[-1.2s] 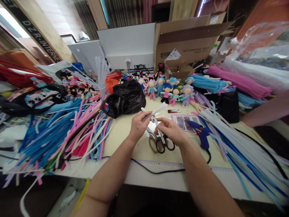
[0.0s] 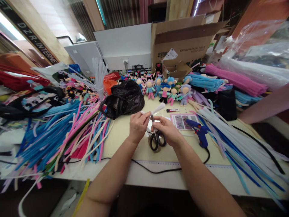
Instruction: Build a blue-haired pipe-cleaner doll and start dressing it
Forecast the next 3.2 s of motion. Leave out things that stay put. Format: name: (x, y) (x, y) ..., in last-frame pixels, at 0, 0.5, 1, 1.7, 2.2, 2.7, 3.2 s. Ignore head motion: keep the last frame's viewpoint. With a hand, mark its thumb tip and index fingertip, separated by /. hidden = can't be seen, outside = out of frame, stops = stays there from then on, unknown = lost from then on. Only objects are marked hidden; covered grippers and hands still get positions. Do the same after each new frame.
black-handled scissors: (155, 135) (155, 135) (157, 136) (157, 135) (162, 137) (174, 136) hidden
white pipe-cleaner doll frame: (154, 111) (150, 109) (147, 106) (150, 110) (140, 106) (150, 110) (153, 119)
left hand: (149, 117)/(151, 112) (145, 115)/(147, 110) (146, 114)/(145, 110) (148, 116)/(148, 111) (141, 111)/(140, 108) (147, 115)/(148, 110) (154, 121)/(152, 113)
right hand: (152, 123)/(150, 120) (151, 124)/(148, 121) (152, 123)/(150, 118) (152, 122)/(150, 117) (155, 124)/(153, 116) (168, 119)/(168, 116) (157, 122)/(153, 117)

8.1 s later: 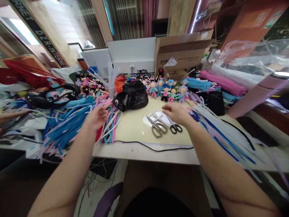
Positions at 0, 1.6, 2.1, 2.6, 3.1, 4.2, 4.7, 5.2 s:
white pipe-cleaner doll frame: hidden (157, 112) (156, 110) (156, 109) (151, 108) (164, 110) (162, 120) (159, 119)
left hand: (102, 106)/(106, 110) (157, 108)/(158, 109) (155, 105)/(158, 106) (158, 107)/(158, 108) (153, 104)/(154, 105) (156, 108)/(154, 108) (154, 104)/(150, 110) (153, 104)/(152, 112)
right hand: (163, 111)/(161, 110) (158, 109)/(157, 112) (159, 108)/(160, 111) (158, 109)/(160, 110) (166, 108)/(163, 108) (164, 108)/(164, 109) (164, 117)/(166, 112) (160, 110)/(159, 111)

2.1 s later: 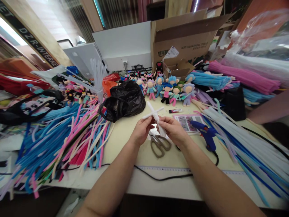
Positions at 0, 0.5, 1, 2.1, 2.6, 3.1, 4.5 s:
white pipe-cleaner doll frame: (155, 116) (156, 115) (149, 114) (166, 115) (164, 126) stops
left hand: (153, 116)/(157, 117) (156, 120)/(156, 119) (150, 114)/(152, 115) (154, 120)/(151, 119) (151, 116)/(147, 122) (149, 114)/(149, 124) (154, 120)/(158, 120)
right hand: (158, 122)/(159, 124) (156, 122)/(160, 122) (167, 119)/(164, 119) (164, 118)/(165, 118) (166, 127)/(168, 119) (160, 121)/(158, 122) (153, 123)/(154, 128)

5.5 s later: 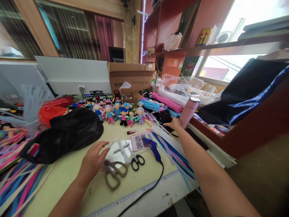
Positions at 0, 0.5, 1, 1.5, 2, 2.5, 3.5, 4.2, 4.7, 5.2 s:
left hand: (109, 148)/(109, 144) (109, 148)/(109, 144) (110, 148)/(109, 143) (110, 148)/(109, 143) (110, 148)/(109, 145) (109, 150)/(107, 151) (109, 149)/(109, 143) (110, 147)/(111, 141) (107, 148)/(106, 136) (108, 149)/(104, 135)

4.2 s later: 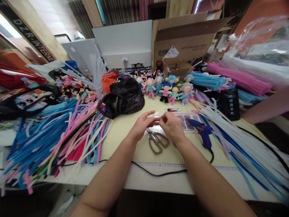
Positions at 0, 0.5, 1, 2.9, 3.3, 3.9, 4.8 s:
left hand: (156, 117)/(155, 112) (154, 117)/(151, 106) (155, 118)/(150, 105) (151, 114)/(148, 110) stops
right hand: (163, 119)/(163, 121) (158, 116)/(157, 119) (156, 118)/(156, 120) (241, 110)/(247, 106) (218, 109)/(236, 102) (218, 107)/(238, 100) (235, 111)/(243, 100)

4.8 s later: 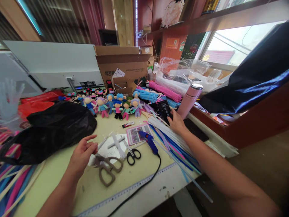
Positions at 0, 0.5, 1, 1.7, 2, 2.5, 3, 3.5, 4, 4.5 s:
right hand: (168, 117)/(171, 109) (166, 112)/(167, 101) (173, 118)/(175, 106) (171, 121)/(173, 109) (170, 122)/(172, 110) (173, 118)/(175, 107) (171, 115)/(172, 104) (169, 114)/(171, 104) (169, 114)/(171, 104) (166, 112)/(168, 101)

